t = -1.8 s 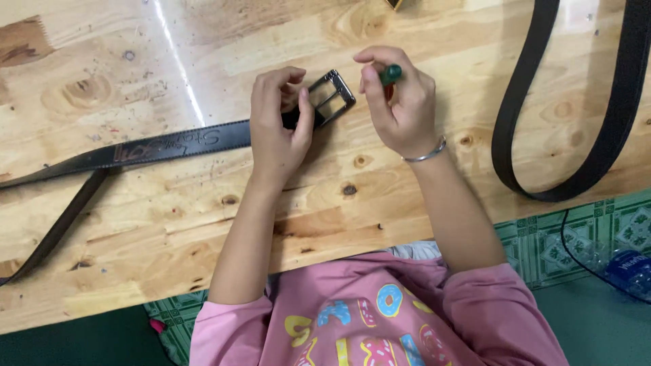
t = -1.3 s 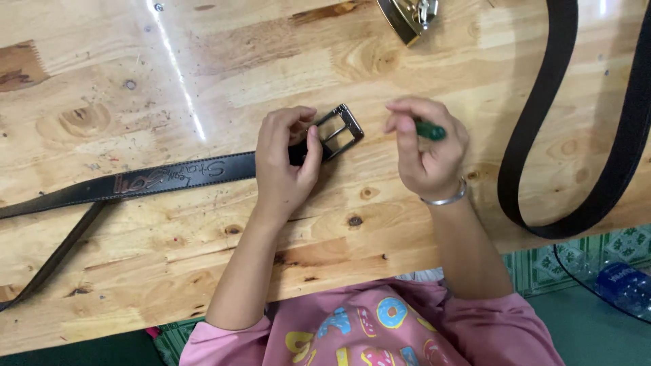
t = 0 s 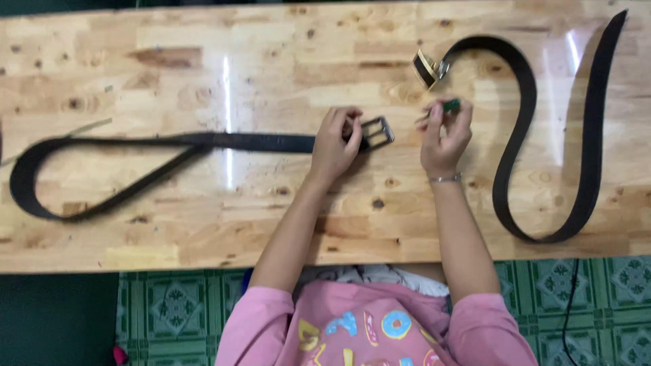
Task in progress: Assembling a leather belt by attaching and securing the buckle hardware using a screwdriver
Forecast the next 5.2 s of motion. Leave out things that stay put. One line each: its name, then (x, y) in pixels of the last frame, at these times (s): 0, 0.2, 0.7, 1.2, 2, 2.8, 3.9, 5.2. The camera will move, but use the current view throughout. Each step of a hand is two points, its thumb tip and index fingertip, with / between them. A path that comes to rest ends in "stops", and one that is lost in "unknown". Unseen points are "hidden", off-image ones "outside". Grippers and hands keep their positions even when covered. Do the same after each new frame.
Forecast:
black leather belt with silver pin buckle: (209, 140) (202, 142) (201, 142) (212, 135) (239, 124) (238, 126) stops
green-handled screwdriver: (442, 110) (446, 112) (425, 105) (400, 136) (442, 107) (414, 129) (468, 96) (421, 110)
left hand: (356, 118)/(360, 113) (355, 122)/(357, 114) (371, 132)/(369, 122) (391, 172)/(378, 142) (368, 124)/(369, 116) (384, 141)/(376, 102) (366, 134)/(368, 131) (378, 142)/(377, 119)
right hand: (440, 106)/(439, 100) (443, 108)/(445, 101) (414, 108)/(409, 115) (389, 135)/(382, 161) (431, 97)/(420, 100) (407, 134)/(406, 141) (459, 88)/(449, 85) (413, 109)/(408, 106)

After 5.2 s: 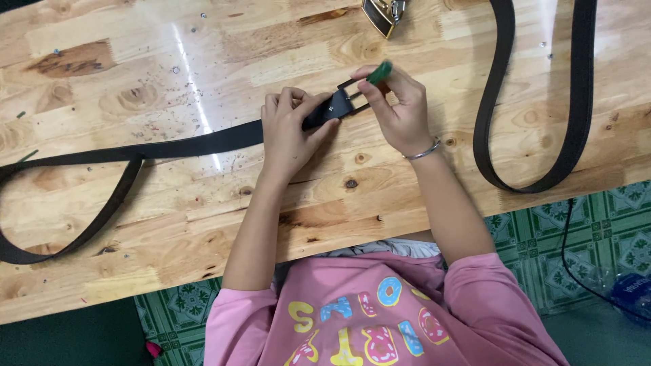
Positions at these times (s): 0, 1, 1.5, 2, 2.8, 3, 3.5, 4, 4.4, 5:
black leather belt with silver pin buckle: (163, 149) (162, 146) (157, 145) (153, 146) (146, 150) (142, 154) (151, 155) (155, 152) stops
green-handled screwdriver: (372, 80) (360, 98) (352, 96) (347, 94) (336, 101) (342, 89) (347, 95) (338, 105) (345, 99) (343, 101)
left hand: (336, 119)/(330, 92) (336, 128)/(330, 103) (335, 128)/(330, 102) (336, 130)/(329, 102) (333, 129)/(324, 105) (335, 129)/(325, 103) (338, 133)/(330, 105) stops
right hand: (362, 81)/(357, 77) (352, 97)/(346, 99) (342, 98)/(340, 98) (342, 97)/(340, 69) (328, 104)/(329, 79) (336, 96)/(344, 62) (351, 95)/(349, 67) (339, 107)/(329, 82) (349, 101)/(342, 71) (348, 101)/(340, 71)

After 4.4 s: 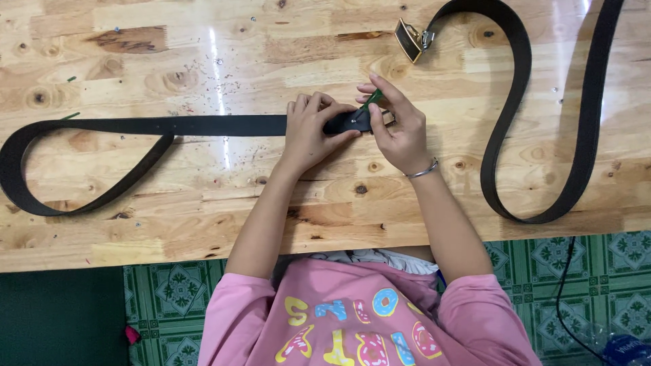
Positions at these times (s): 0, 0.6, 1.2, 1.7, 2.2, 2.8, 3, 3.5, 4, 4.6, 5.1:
green-handled screwdriver: (370, 102) (368, 103) (366, 103) (374, 105) (373, 105) (369, 100) (406, 85) (367, 138) (396, 117) stops
left hand: (356, 135)/(354, 110) (357, 135)/(354, 110) (356, 135)/(353, 110) (357, 135)/(354, 111) (355, 136)/(354, 111) (356, 135)/(354, 110) (355, 137)/(352, 110) (354, 136)/(352, 111) (357, 136)/(355, 109) (331, 195)/(334, 153) (85, 214)/(96, 184)
right hand: (374, 104)/(372, 75) (372, 105)/(371, 76) (361, 105)/(363, 79) (367, 102)/(372, 84) (363, 104)/(371, 83) (370, 103)/(367, 75) (391, 90)/(407, 64) (362, 115)/(350, 124) (393, 81)/(398, 103) (399, 92)/(378, 70) (395, 93)/(381, 71)

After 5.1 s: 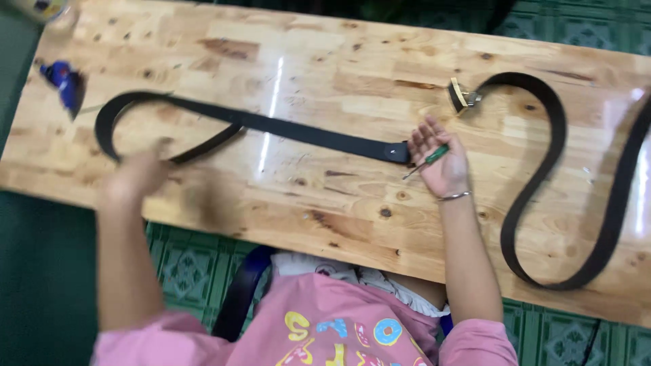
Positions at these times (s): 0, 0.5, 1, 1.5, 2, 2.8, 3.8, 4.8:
green-handled screwdriver: (429, 160) (430, 159) (429, 161) (468, 157) outside (438, 131) (470, 123) (416, 123)
left hand: (158, 170)/(171, 150) (139, 105)/(146, 72) (216, 230)/(213, 219) (351, 231)/(348, 230) (371, 205)/(380, 149) (409, 168)/(410, 138) (399, 146)/(396, 121) (394, 153)/(395, 133)
right hand: (437, 138)/(428, 118) (436, 138)/(428, 117) (435, 139)/(427, 119) (492, 129)/(466, 116) (649, 271)/(624, 264) (430, 107)/(412, 132) (486, 107)/(482, 106) (409, 123)/(414, 107)

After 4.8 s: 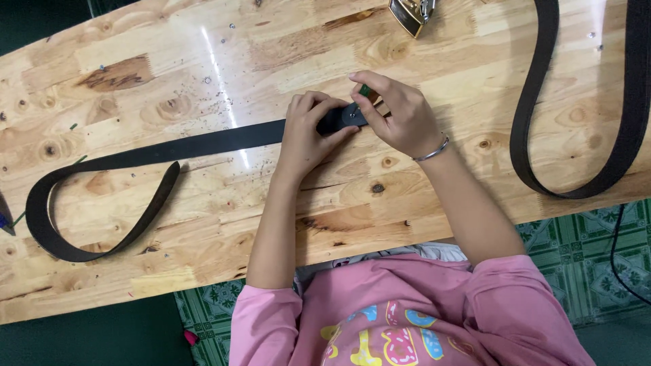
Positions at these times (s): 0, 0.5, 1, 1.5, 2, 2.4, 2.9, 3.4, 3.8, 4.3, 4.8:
green-handled screwdriver: (363, 94) (360, 95) (358, 103) (363, 99) (355, 106) (358, 110) (355, 104) (357, 96) stops
left hand: (356, 128)/(346, 104) (355, 128)/(345, 103) (354, 128)/(345, 103) (357, 128)/(345, 104) (352, 130)/(345, 104) (355, 124)/(349, 98) (351, 111)/(350, 97) (286, 92)/(283, 137) (245, 108)/(274, 128) (252, 99)/(281, 113) (322, 110)/(313, 97)
right hand: (355, 95)/(352, 75) (351, 98)/(346, 81) (348, 103)/(343, 90) (351, 96)/(354, 88) (342, 100)/(344, 96) (340, 107)/(338, 97) (341, 103)/(350, 84) (348, 95)/(348, 84) (352, 90)/(352, 74) (354, 90)/(356, 72) (347, 98)/(350, 84)

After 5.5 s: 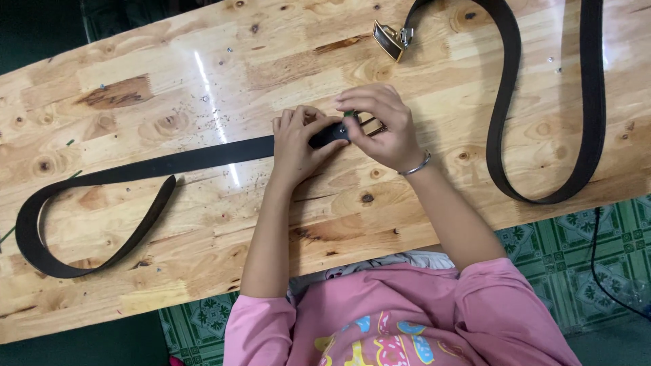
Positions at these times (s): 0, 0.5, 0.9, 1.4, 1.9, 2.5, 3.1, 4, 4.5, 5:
left hand: (345, 143)/(339, 120) (344, 144)/(340, 120) (345, 145)/(339, 121) (345, 145)/(339, 121) (339, 127)/(341, 109) (299, 113)/(305, 103) (265, 111)/(264, 138) (269, 110)/(267, 142) (267, 110)/(265, 142) (288, 112)/(279, 132)

